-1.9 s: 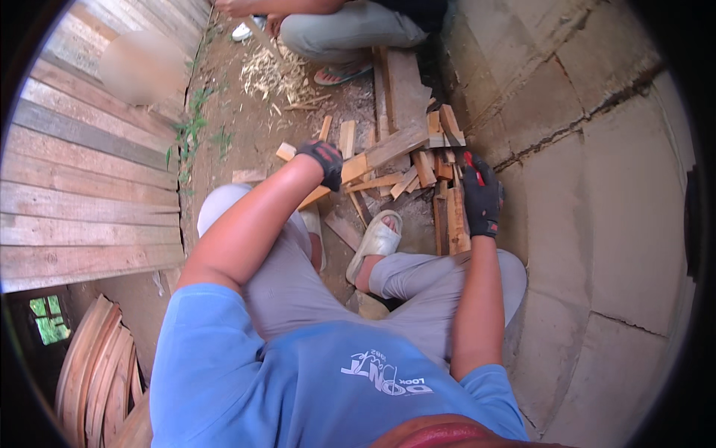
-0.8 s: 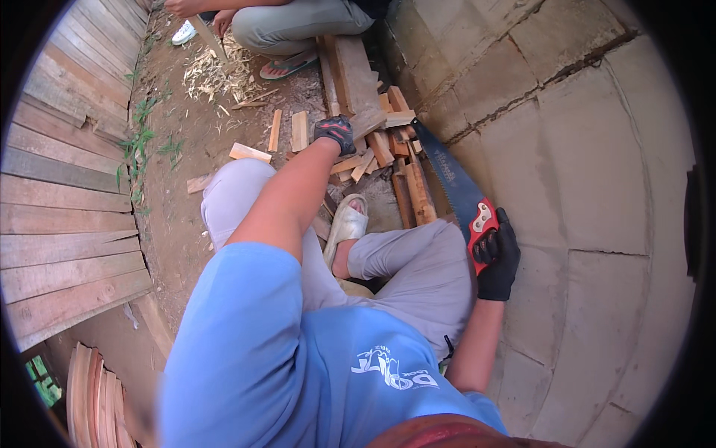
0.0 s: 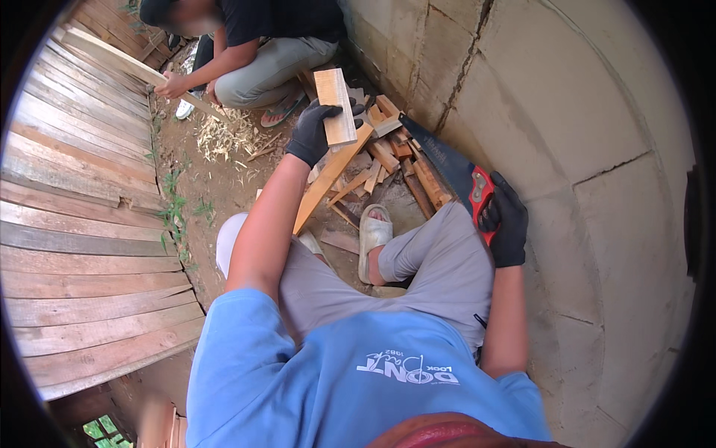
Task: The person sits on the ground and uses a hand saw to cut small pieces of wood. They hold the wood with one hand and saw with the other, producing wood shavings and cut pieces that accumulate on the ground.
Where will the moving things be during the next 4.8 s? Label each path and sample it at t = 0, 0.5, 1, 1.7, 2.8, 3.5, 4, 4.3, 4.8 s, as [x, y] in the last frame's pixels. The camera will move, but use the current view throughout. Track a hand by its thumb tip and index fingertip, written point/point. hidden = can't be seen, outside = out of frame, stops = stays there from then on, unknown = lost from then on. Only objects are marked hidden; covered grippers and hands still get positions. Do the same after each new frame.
hand saw with red handle: [461, 179] [429, 178] [409, 141] [403, 114] [378, 114] [372, 121] [401, 149] [372, 121] [394, 142]
short wooden block: [336, 108] [379, 170] [391, 165] [352, 131] stops
left hand: [336, 105]/[347, 95] [359, 161]/[377, 157] [382, 191]/[375, 143] [361, 146]/[342, 132] [366, 150]/[341, 133] [351, 151]/[343, 141] stops
right hand: [497, 190]/[490, 177] [421, 187]/[421, 179] [420, 170]/[425, 160] [406, 127]/[407, 111] [390, 138]/[393, 117] [395, 142]/[395, 127] [427, 173]/[429, 159] [398, 138]/[398, 123] [419, 163]/[419, 148]

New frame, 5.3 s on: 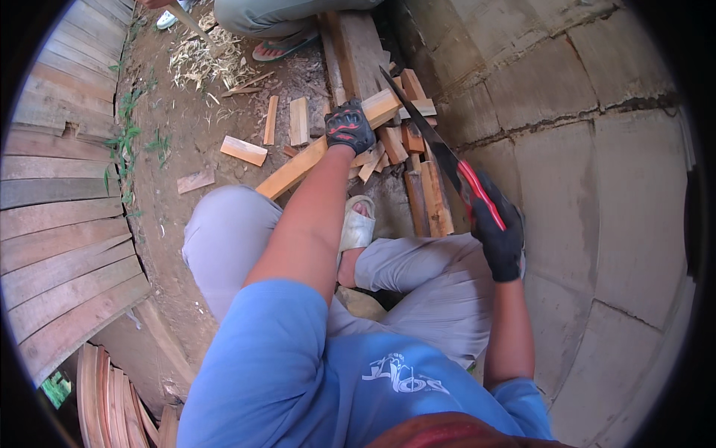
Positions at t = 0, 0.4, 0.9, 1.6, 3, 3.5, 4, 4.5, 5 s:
hand saw with red handle: [447, 160] [417, 105] [428, 116] [451, 116] [431, 111] [413, 76] [408, 87] [439, 175] [450, 149]
short wooden block: [375, 109] [380, 109] [379, 109] [375, 110] [365, 101] [378, 101] [377, 101] [386, 131] [376, 112]
left hand: [364, 125]/[356, 108] [369, 129]/[361, 113] [367, 125]/[360, 109] [371, 130]/[357, 111] [356, 121]/[342, 110] [363, 117]/[356, 106] [367, 119]/[357, 107] [376, 152]/[367, 147] [379, 97]/[357, 86]
right hand: [476, 202]/[476, 185] [438, 141]/[439, 122] [451, 156]/[453, 131] [470, 156]/[477, 138] [441, 150]/[451, 126] [424, 100]/[432, 84] [423, 121]/[431, 101] [453, 216]/[462, 195] [464, 197]/[475, 175]

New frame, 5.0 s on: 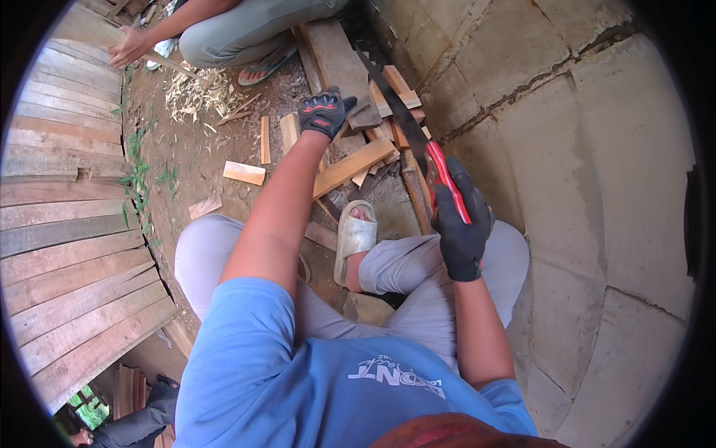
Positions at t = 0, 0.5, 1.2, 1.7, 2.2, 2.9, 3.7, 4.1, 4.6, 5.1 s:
hand saw with red handle: [418, 140] [397, 104] [396, 98] [395, 91] [392, 97] [397, 100] [398, 108] [407, 133] [408, 133] [405, 117]
short wooden block: [356, 116] [348, 111] [349, 111] [348, 109] [348, 109] [349, 110] [339, 110] [336, 112] [338, 110] [350, 114]
left hand: [354, 100]/[333, 94] [373, 119]/[358, 90] [378, 119]/[367, 89] [378, 121]/[368, 90] [375, 132]/[372, 87] [385, 126]/[369, 96] [369, 117]/[367, 90] [369, 113]/[370, 92] [371, 114]/[375, 92] [375, 111]/[368, 82]
right hand: [442, 188]/[451, 162] [414, 122]/[423, 106] [409, 115]/[418, 101] [408, 112]/[416, 98] [402, 113]/[410, 99] [409, 117]/[418, 103] [406, 126]/[413, 113] [423, 155]/[430, 139] [424, 162]/[431, 145] [415, 141]/[423, 124]

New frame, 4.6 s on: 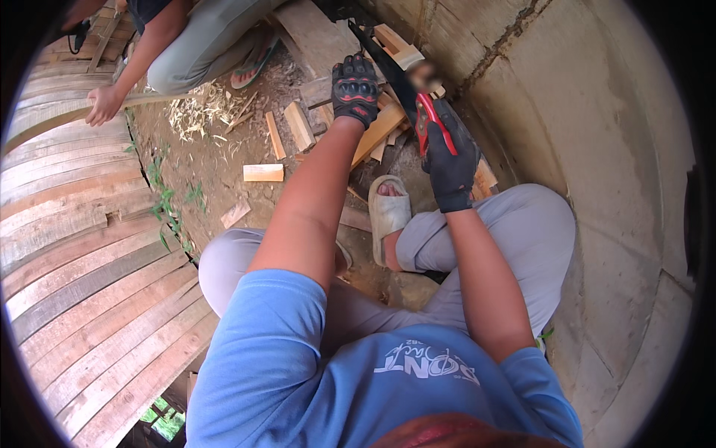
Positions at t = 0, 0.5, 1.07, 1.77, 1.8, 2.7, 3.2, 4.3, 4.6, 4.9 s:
hand saw with red handle: [408, 95] [398, 79] [388, 53] [379, 55] [379, 55] [404, 88] [382, 58] [411, 124] [444, 164] [453, 88]
short wooden block: [333, 88] [347, 88] [343, 78] [338, 80] [339, 80] [344, 76] [342, 84] [345, 82] stops
left hand: [370, 82]/[367, 59] [373, 79]/[357, 50] [377, 84]/[364, 52] [380, 84]/[364, 54] [379, 83]/[364, 54] [382, 77]/[364, 47] [386, 88]/[371, 60] [386, 83]/[369, 58] [384, 82]/[369, 55] [382, 97]/[373, 62]
right hand: [434, 125]/[439, 103] [417, 104]/[422, 82] [401, 69]/[407, 57] [392, 73]/[397, 57] [392, 74]/[397, 57] [430, 116]/[438, 99] [397, 74]/[404, 58] [434, 166]/[439, 139] [478, 226]/[485, 197] [473, 108]/[474, 90]

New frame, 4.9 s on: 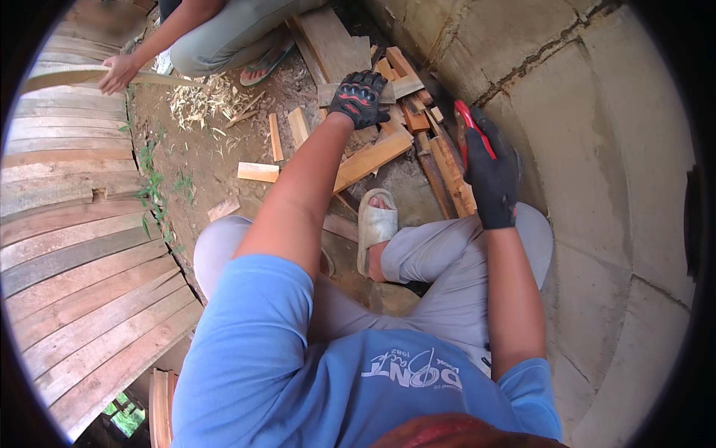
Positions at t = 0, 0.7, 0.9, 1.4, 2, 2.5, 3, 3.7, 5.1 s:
hand saw with red handle: [456, 114] [459, 108] [457, 109] [454, 108] [453, 106] [453, 109] [447, 123] [434, 112] [465, 107]
short wooden block: [356, 94] [366, 145] [382, 136] [378, 140] [395, 137] [394, 139] [359, 173] hidden [388, 141]
left hand: [386, 115]/[382, 81] [391, 162]/[368, 136] [398, 154]/[378, 126] [393, 158]/[375, 133] [403, 154]/[386, 135] [402, 154]/[386, 139] [420, 150]/[410, 131] [398, 143]/[391, 124] [394, 161]/[378, 139]
right hand: [472, 133]/[474, 118] [464, 125]/[465, 114] [458, 123]/[465, 113] [456, 126]/[462, 115] [452, 128]/[455, 116] [456, 128]/[463, 115] [434, 132]/[442, 118] [427, 113]/[432, 94] [464, 120]/[471, 106]

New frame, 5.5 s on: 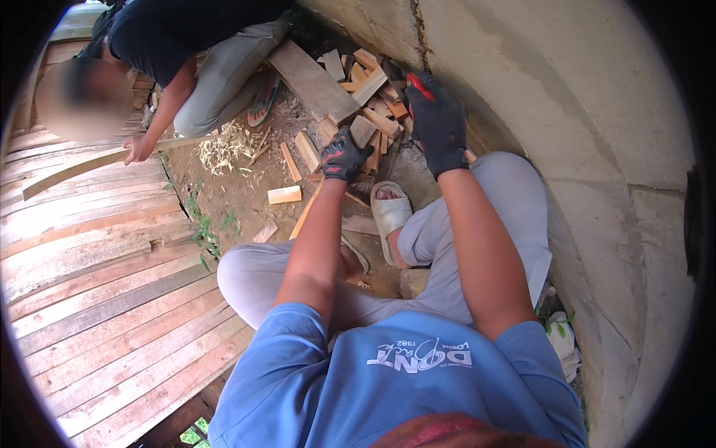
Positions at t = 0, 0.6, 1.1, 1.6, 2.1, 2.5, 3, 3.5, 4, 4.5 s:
hand saw with red handle: [407, 81] [407, 81] [406, 80] [401, 81] [396, 90] [359, 117] [298, 179] [305, 163] [307, 161] [320, 155]
short wooden block: [360, 132] [323, 103] [334, 97] [331, 100] [330, 115] stops
long yellowish wooden plank: [307, 211] hidden hidden hidden [286, 178] [284, 206] [295, 198] stops
left hand: [371, 148]/[350, 131] [341, 116]/[318, 104] [350, 109]/[324, 99] [354, 115]/[318, 95] [327, 194]/[304, 188] [341, 162]/[314, 145] [337, 148]/[328, 143] [336, 149]/[326, 142] [335, 149]/[328, 140] [344, 154]/[333, 146]
right hand: [408, 96]/[415, 81] [407, 94]/[415, 77] [403, 95]/[412, 79] [400, 93]/[407, 82] [409, 93]/[415, 77] [403, 165]/[402, 122] [320, 201]/[306, 181] [326, 182]/[311, 161] [327, 186]/[318, 162] [345, 193]/[335, 171]

